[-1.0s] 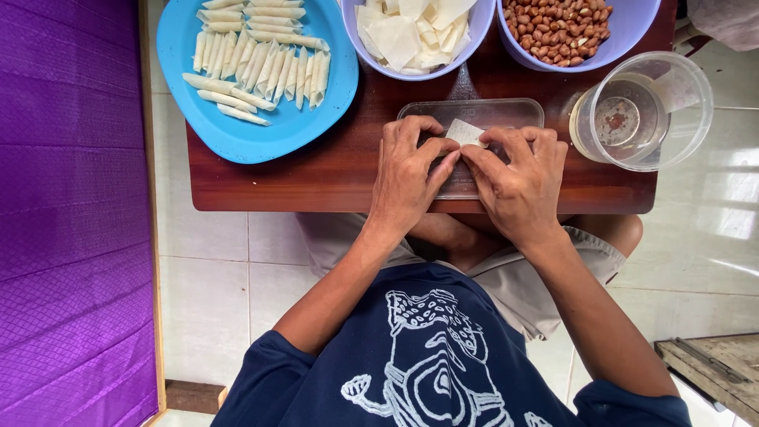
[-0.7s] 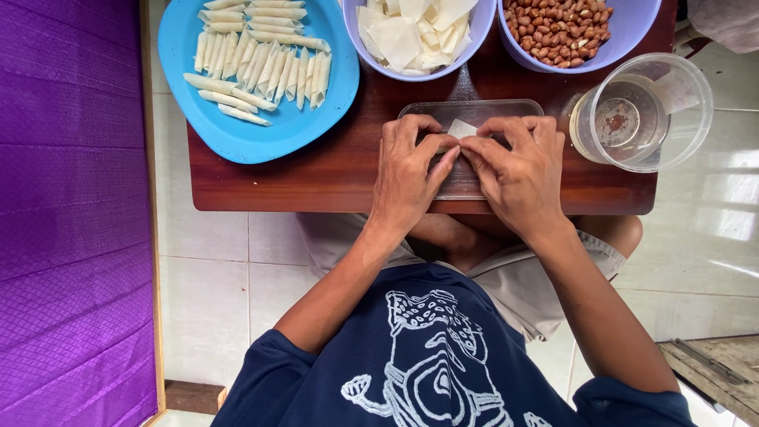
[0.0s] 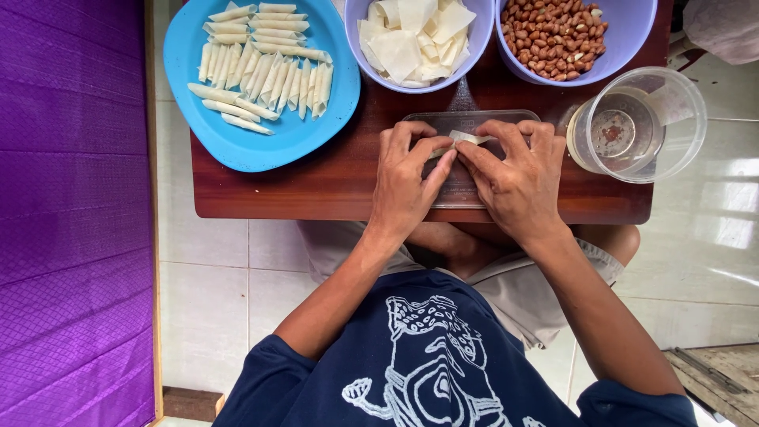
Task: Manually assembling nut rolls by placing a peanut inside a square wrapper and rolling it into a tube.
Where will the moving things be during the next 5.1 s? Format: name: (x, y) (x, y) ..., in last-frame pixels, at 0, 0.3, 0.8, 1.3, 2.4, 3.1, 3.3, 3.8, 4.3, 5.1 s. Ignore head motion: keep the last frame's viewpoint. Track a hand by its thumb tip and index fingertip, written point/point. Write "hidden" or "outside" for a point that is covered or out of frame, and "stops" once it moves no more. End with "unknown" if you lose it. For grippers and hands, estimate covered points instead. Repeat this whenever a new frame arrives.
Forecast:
white pastry wrapper roll: (461, 140) (448, 144) (483, 137) (494, 143) (479, 153) (480, 155) (488, 162) (495, 159) (527, 149) (342, 136)
left hand: (455, 153)/(451, 145) (439, 145)/(442, 132) (483, 160)/(477, 142) (478, 152)/(474, 149) (475, 163)/(478, 149) (494, 175)/(476, 144) (502, 186)/(492, 144) (507, 176)/(502, 136) (512, 171)/(505, 153) (320, 171)/(329, 169)
right hand: (460, 147)/(462, 147) (457, 138)/(457, 137) (488, 141)/(483, 137) (498, 147)/(482, 155) (486, 153)/(486, 159) (494, 171)/(474, 161) (490, 175)/(476, 176) (505, 167)/(495, 162) (527, 156)/(511, 153) (346, 142)/(337, 148)

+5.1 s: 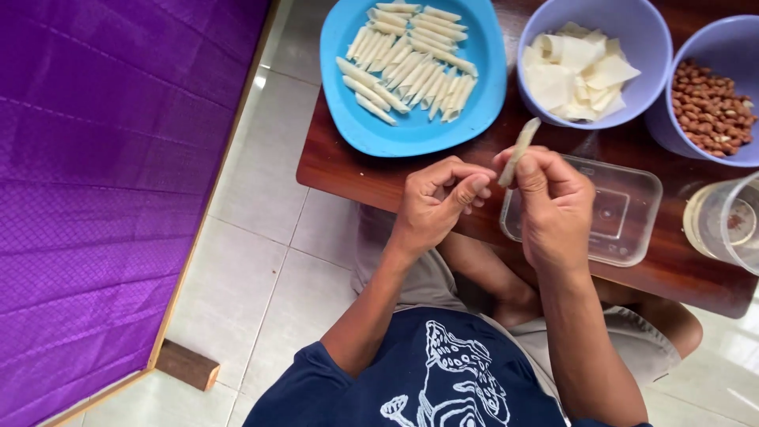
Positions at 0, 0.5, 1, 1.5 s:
white pastry wrapper roll: (518, 152) (389, 105) (396, 99) (395, 98)
left hand: (486, 177)/(492, 179) (363, 99)/(366, 82) (374, 113)/(389, 87) (369, 110)/(385, 87)
right hand: (522, 158)/(505, 161) (422, 126)/(428, 128) (418, 124)/(424, 124) (407, 123)/(416, 121)

